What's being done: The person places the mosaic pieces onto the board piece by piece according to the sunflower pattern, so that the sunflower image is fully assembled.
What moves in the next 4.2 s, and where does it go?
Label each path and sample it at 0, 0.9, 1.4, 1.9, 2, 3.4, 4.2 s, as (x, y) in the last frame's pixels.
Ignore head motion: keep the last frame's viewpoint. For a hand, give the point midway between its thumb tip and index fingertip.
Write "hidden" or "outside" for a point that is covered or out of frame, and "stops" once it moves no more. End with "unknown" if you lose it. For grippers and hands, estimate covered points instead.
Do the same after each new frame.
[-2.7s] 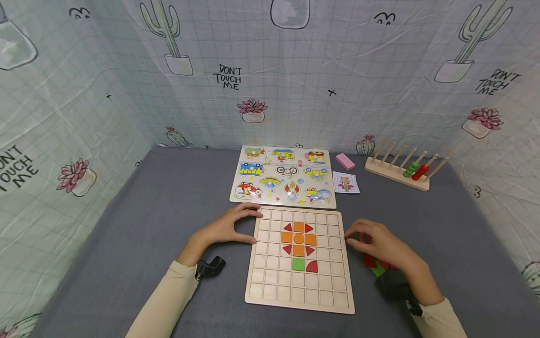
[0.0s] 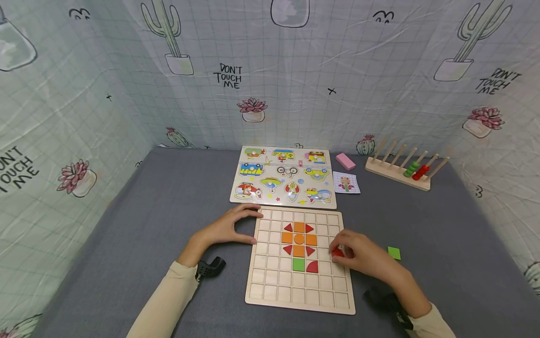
red quarter-circle mosaic piece: (337, 253) (325, 267) stops
right hand: (330, 259) (321, 270) (318, 271) (332, 258) (334, 257) (361, 249) (354, 244)

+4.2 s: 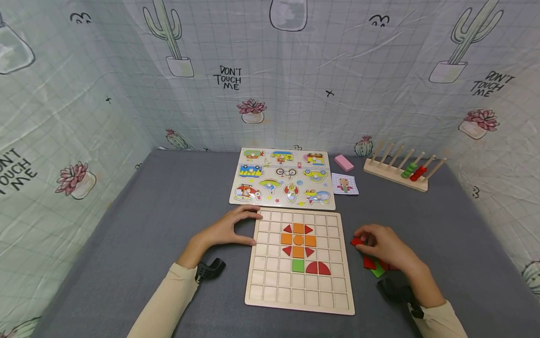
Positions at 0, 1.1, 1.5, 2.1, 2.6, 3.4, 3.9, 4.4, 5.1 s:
red quarter-circle mosaic piece: (357, 242) (355, 243) (357, 243) (347, 246) (317, 258) (289, 265) (284, 264) stops
right hand: (353, 244) (350, 246) (351, 246) (340, 249) (311, 264) (281, 271) (281, 271) (286, 267) (323, 260)

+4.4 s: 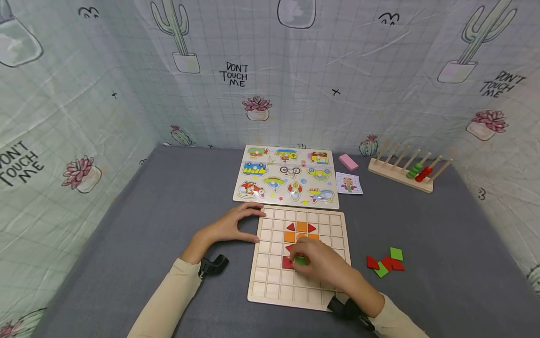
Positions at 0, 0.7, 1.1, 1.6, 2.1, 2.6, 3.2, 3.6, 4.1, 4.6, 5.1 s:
red quarter-circle mosaic piece: (372, 263) (372, 263) (372, 263) (372, 263) (370, 258) (363, 250) (358, 248) (339, 240) (315, 249) (291, 258) (276, 263)
right hand: (290, 266) (327, 259) (343, 258) (358, 262) (364, 263) (356, 252) (353, 252) (335, 246) (312, 253) (288, 261) (274, 267)

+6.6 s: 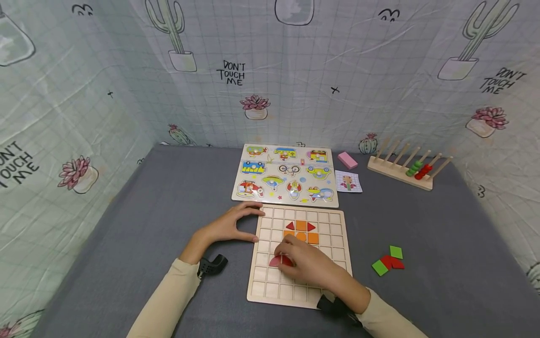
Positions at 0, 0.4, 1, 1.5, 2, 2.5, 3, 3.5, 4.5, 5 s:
green square mosaic piece: (396, 253) (396, 253) (396, 253) (396, 253) (396, 253) (396, 251) (395, 252) (393, 246) (361, 251) (335, 265)
right hand: (275, 264) (296, 263) (337, 258) (362, 258) (388, 254) (393, 253) (395, 254) (391, 251) (358, 254) (331, 269)

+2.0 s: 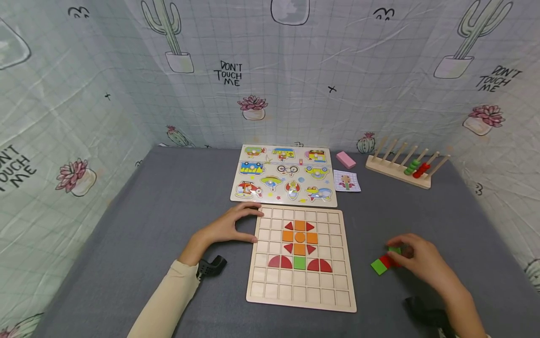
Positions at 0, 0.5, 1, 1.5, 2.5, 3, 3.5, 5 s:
green square mosaic piece: (395, 251) (394, 250) (394, 250) (391, 245) (359, 250) (334, 264) (313, 278) (299, 277)
right hand: (387, 253) (392, 252) (394, 253) (390, 250) (357, 253) (330, 268) (309, 284) (297, 286)

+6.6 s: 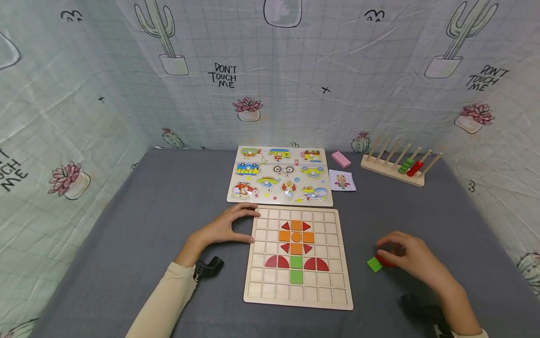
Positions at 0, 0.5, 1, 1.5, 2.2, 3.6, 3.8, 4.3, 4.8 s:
red quarter-circle mosaic piece: (389, 263) (391, 260) (388, 253) (388, 252) (385, 250) (323, 274) (318, 278) (311, 278) (309, 278)
right hand: (377, 252) (387, 261) (383, 255) (384, 254) (382, 254) (317, 278) (312, 282) (308, 283) (306, 281)

